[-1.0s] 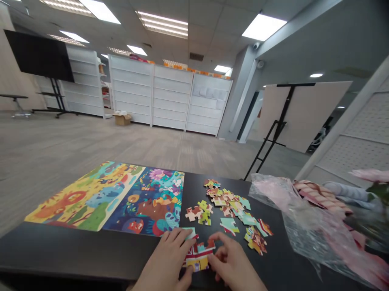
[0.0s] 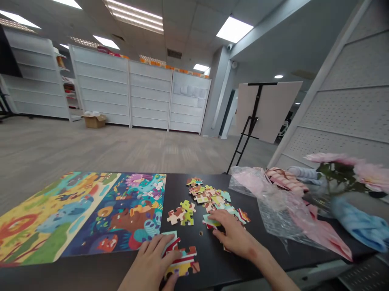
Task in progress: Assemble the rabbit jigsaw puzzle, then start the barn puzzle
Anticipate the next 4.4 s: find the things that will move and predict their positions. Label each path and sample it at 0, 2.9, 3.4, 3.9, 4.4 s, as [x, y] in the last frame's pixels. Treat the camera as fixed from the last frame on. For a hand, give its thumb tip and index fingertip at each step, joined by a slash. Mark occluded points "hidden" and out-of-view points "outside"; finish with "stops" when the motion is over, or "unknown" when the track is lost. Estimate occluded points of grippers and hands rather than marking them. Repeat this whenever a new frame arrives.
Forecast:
mint green puzzle piece with red roof edge: [211, 221] [201, 235] [201, 235] [201, 235] [203, 228]
orange puzzle piece with purple figure: hidden [236, 246] [205, 273] [188, 268] [190, 257]
left hand: [170, 274]/[182, 257] [153, 262]/[168, 236] [166, 276]/[183, 261] [168, 273]/[185, 253] [175, 263]/[183, 259]
right hand: [217, 232]/[209, 221] [243, 257]/[236, 243] [220, 283]/[208, 276] [198, 282]/[192, 281] [213, 241]/[205, 241]

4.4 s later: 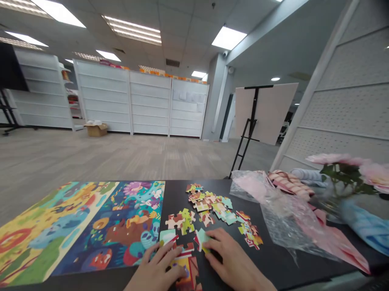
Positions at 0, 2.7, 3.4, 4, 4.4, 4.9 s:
partly assembled barn puzzle section: [173, 249] [173, 249] [173, 249] [173, 249] [173, 249] [176, 218]
mint green puzzle piece with red roof edge: [202, 239] [230, 235] stops
pale blue puzzle piece: hidden [237, 220] [258, 206] [253, 209] stops
red and yellow barn edge puzzle piece: hidden hidden hidden [235, 215] [233, 201] [204, 252]
left hand: [173, 279]/[182, 275] [184, 243]/[191, 225] [178, 228]/[185, 218] [174, 229]/[182, 215] [171, 237]/[178, 226] [177, 257]/[189, 243]
right hand: [213, 254]/[205, 253] [236, 219]/[233, 209] [256, 200]/[255, 201] [237, 225]/[237, 215] [237, 202]/[235, 201] [203, 245]/[201, 241]

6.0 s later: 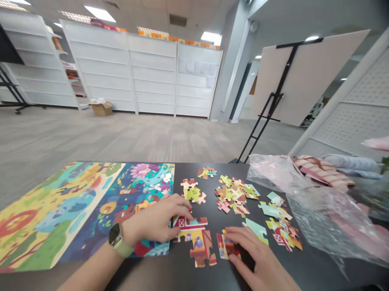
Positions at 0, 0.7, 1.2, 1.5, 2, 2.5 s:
red and yellow barn edge puzzle piece: [226, 246] [188, 257] [191, 257] stops
left hand: [178, 230]/[196, 224] [189, 237]/[197, 232] [193, 244]/[197, 233] [191, 235]/[199, 229] [190, 233]/[198, 221] [189, 234]/[199, 223]
right hand: [233, 256]/[223, 239] [195, 272]/[194, 265] [247, 243]/[231, 232] [294, 242]/[290, 224] [294, 248]/[283, 227] [280, 239]/[274, 228]

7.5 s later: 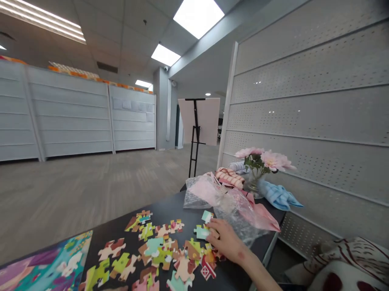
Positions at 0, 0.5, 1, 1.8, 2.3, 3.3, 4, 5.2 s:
mint green puzzle piece with red roof edge: [179, 282] [179, 282] [179, 282] [179, 282] [179, 282] [179, 282] [177, 284] outside
teal and green puzzle piece: [202, 232] [217, 214] [199, 238] stops
barn roof peak puzzle piece: hidden hidden [211, 228] [137, 270] outside outside outside hidden
pink and green puzzle piece: [146, 280] [146, 280] [146, 280] [146, 280] [146, 280] [146, 280] [146, 280] [156, 262]
right hand: [208, 235]/[203, 226] [221, 218]/[224, 223] [215, 236]/[210, 228] [128, 271]/[141, 276] outside [181, 236]/[175, 232] outside/[170, 290] [160, 283]/[143, 276]

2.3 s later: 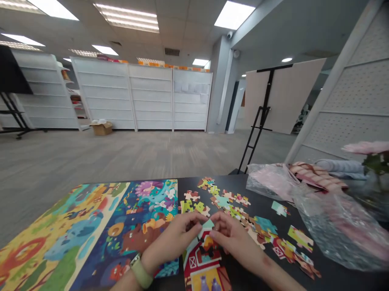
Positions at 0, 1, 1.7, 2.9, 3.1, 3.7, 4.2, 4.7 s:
mint green puzzle piece with red roof edge: [250, 251] [250, 251] [250, 248] [222, 235] stops
pink and green puzzle piece: [241, 227] [241, 227] [241, 227] [238, 222] [238, 221] [285, 227] stops
left hand: [202, 227]/[207, 226] [197, 281]/[200, 252] [196, 277]/[200, 246] [217, 278]/[225, 247] [218, 276]/[225, 248] [220, 284]/[228, 253] [219, 281]/[228, 247] [210, 279]/[221, 247]
right hand: [208, 231]/[208, 226] [257, 213]/[248, 208] [254, 261]/[246, 249] [239, 239]/[224, 226] [243, 231]/[232, 217] [286, 237]/[280, 229] [286, 239]/[282, 230] [291, 239]/[285, 228]

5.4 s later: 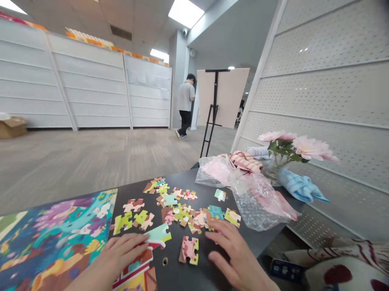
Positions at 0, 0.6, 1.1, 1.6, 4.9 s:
red puzzle piece with barn window: [210, 241] [205, 245] [208, 255] [157, 262] [155, 249]
left hand: [138, 290]/[150, 249] outside/[147, 252] outside/[146, 255] outside/[147, 250] [135, 289]/[155, 257]
right hand: [211, 257]/[204, 241] [211, 251]/[206, 234] [219, 276]/[208, 256] [174, 274]/[158, 277] unknown

